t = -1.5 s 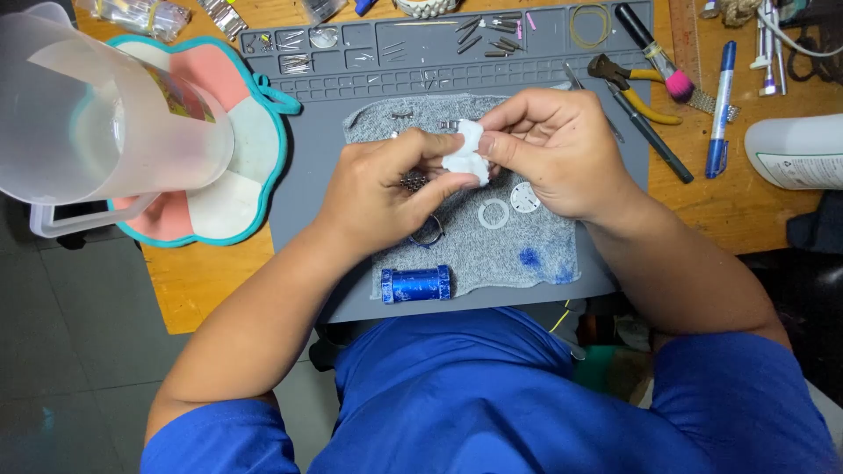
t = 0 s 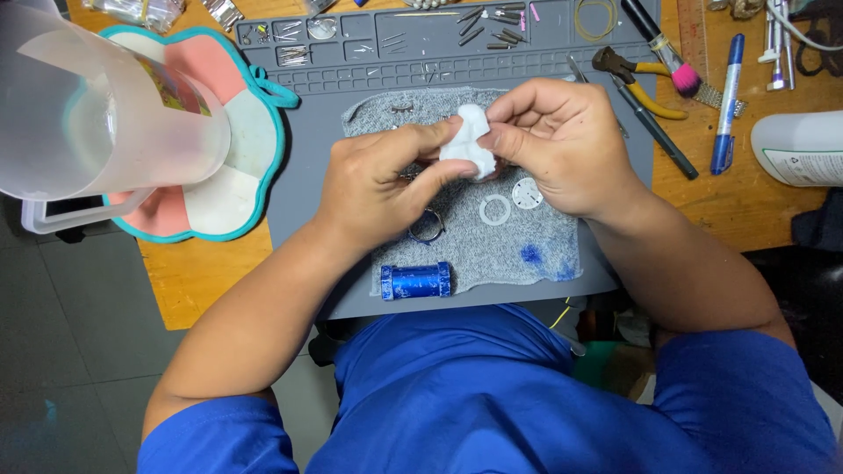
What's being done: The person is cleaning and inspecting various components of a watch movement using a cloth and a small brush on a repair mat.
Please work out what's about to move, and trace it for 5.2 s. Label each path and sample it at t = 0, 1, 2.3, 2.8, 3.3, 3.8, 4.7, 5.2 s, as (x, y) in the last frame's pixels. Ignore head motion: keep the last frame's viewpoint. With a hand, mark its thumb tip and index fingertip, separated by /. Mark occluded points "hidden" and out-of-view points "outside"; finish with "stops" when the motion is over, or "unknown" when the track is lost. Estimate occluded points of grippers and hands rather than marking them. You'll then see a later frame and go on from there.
white cleaning cloth: (469, 142) (479, 132) (471, 157) (462, 144) (472, 150) (474, 144) (466, 138) (480, 128)
left hand: (469, 171)/(454, 132) (351, 85)/(409, 89) (451, 158)/(470, 147) (447, 142)/(440, 145) (462, 164)/(451, 165) (465, 167)/(455, 149) (462, 148)/(445, 164) (457, 162)/(477, 137)
right hand: (480, 137)/(482, 122) (490, 125)/(498, 123) (476, 164)/(480, 145) (475, 170)/(480, 125) (468, 162)/(474, 139) (470, 140)/(485, 142) (467, 148)/(467, 138) (481, 121)/(489, 123)

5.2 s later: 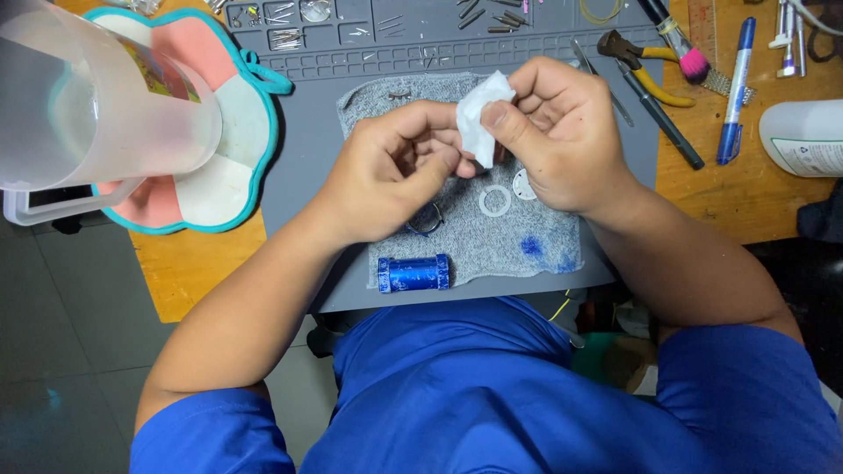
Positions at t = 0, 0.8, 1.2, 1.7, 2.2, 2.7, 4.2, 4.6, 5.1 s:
white cleaning cloth: (481, 116) (466, 124) (481, 126) (489, 120) (494, 111) (491, 132) (493, 134) (494, 140) (485, 129)
round steel watch case: (424, 217) (424, 217) (424, 217) (424, 217) (424, 217) (424, 217) (432, 167) (398, 110) (436, 110)
left hand: (456, 152)/(478, 125) (456, 139)/(449, 157) (463, 150)/(469, 136) (459, 152)/(473, 127) (418, 118)/(427, 93) (418, 117)/(430, 99) (433, 198)/(430, 148) (435, 113)/(410, 107) (429, 144)/(443, 77)
right hand: (482, 109)/(490, 110) (454, 165)/(463, 126) (488, 114)/(485, 128) (488, 119)/(497, 116) (477, 130)/(497, 100) (483, 137)/(483, 122) (490, 121)/(494, 120) (486, 124)/(487, 128) (480, 111)/(480, 116)

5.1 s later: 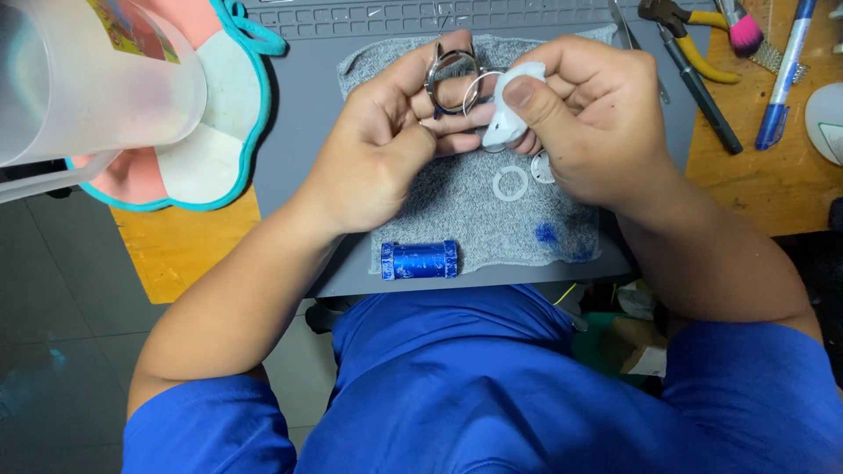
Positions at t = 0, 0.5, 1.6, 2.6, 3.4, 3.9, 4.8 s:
white cleaning cloth: (510, 105) (504, 106) (501, 104) (711, 81) hidden hidden hidden
round steel watch case: (454, 82) (473, 93) (477, 94) (456, 71) (456, 67) (468, 72) (464, 71)
left hand: (443, 121)/(463, 41) (461, 132)/(485, 46) (467, 118)/(485, 45) (438, 92)/(471, 36) (439, 92)/(470, 27) (452, 90)/(482, 36) (451, 91)/(479, 37)
right hand: (506, 84)/(505, 89) (499, 86)/(501, 94) (498, 86)/(490, 85) (741, 61)/(727, 52) unknown

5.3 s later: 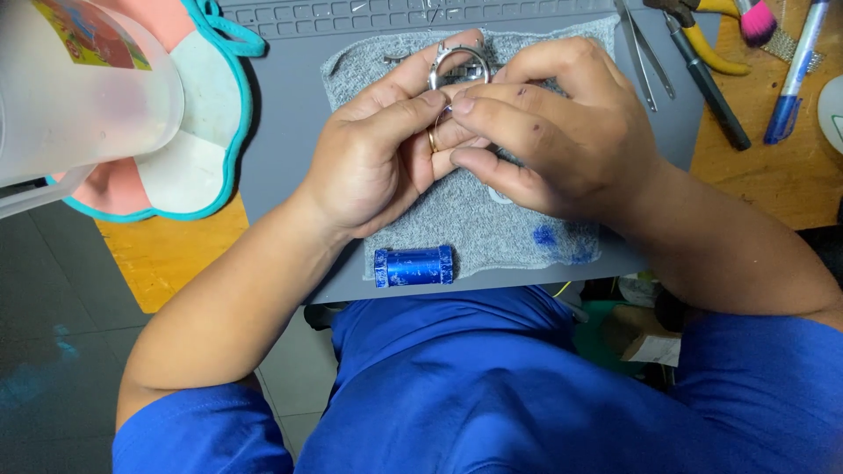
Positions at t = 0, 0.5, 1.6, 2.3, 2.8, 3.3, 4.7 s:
round steel watch case: (460, 78) (473, 90) (484, 118) (486, 119) (498, 128) (493, 117) (488, 116)
left hand: (443, 99)/(475, 40) (456, 111)/(487, 47) (471, 140)/(495, 70) (468, 145)/(496, 75) (468, 133)/(472, 139) (474, 134)/(476, 113) (467, 114)/(473, 119)
right hand: (449, 134)/(464, 107) (462, 110)/(494, 70) (488, 123)/(506, 86) (491, 118)/(508, 100) (496, 128)/(507, 111) (499, 128)/(511, 102) (527, 97)/(503, 85)

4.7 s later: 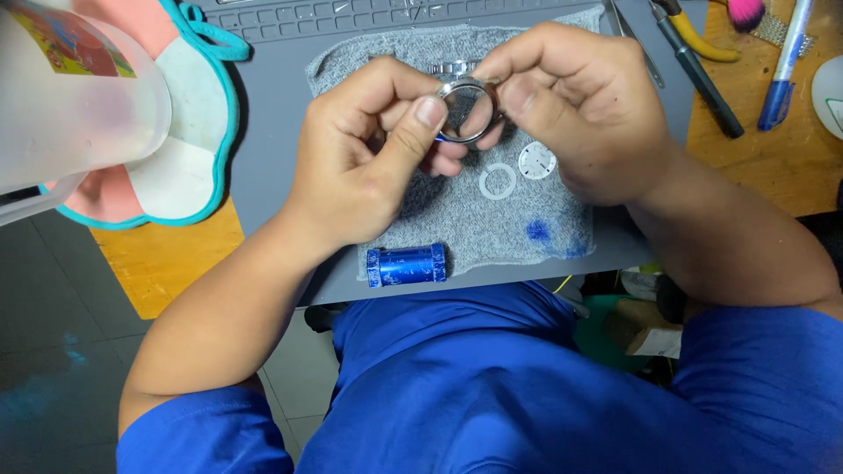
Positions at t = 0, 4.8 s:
round steel watch case: (464, 111) (498, 201)
left hand: (439, 109)/(448, 114) (510, 245)/(507, 220)

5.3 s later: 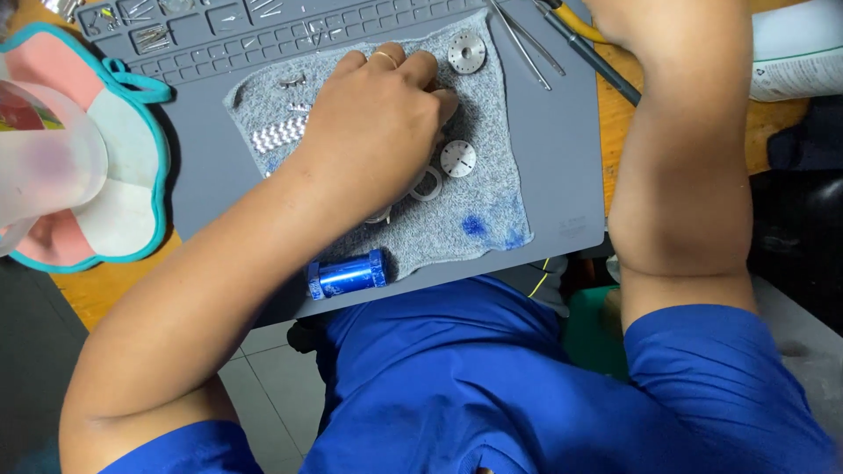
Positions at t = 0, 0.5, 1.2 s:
small round watch movement: (407, 107) (380, 78) (360, 62)
pink-bristled brush with black handle: (526, 16) (449, 18) (471, 2)
left hand: (418, 117)/(422, 124) (404, 93)/(376, 80) (392, 81)/(367, 48)

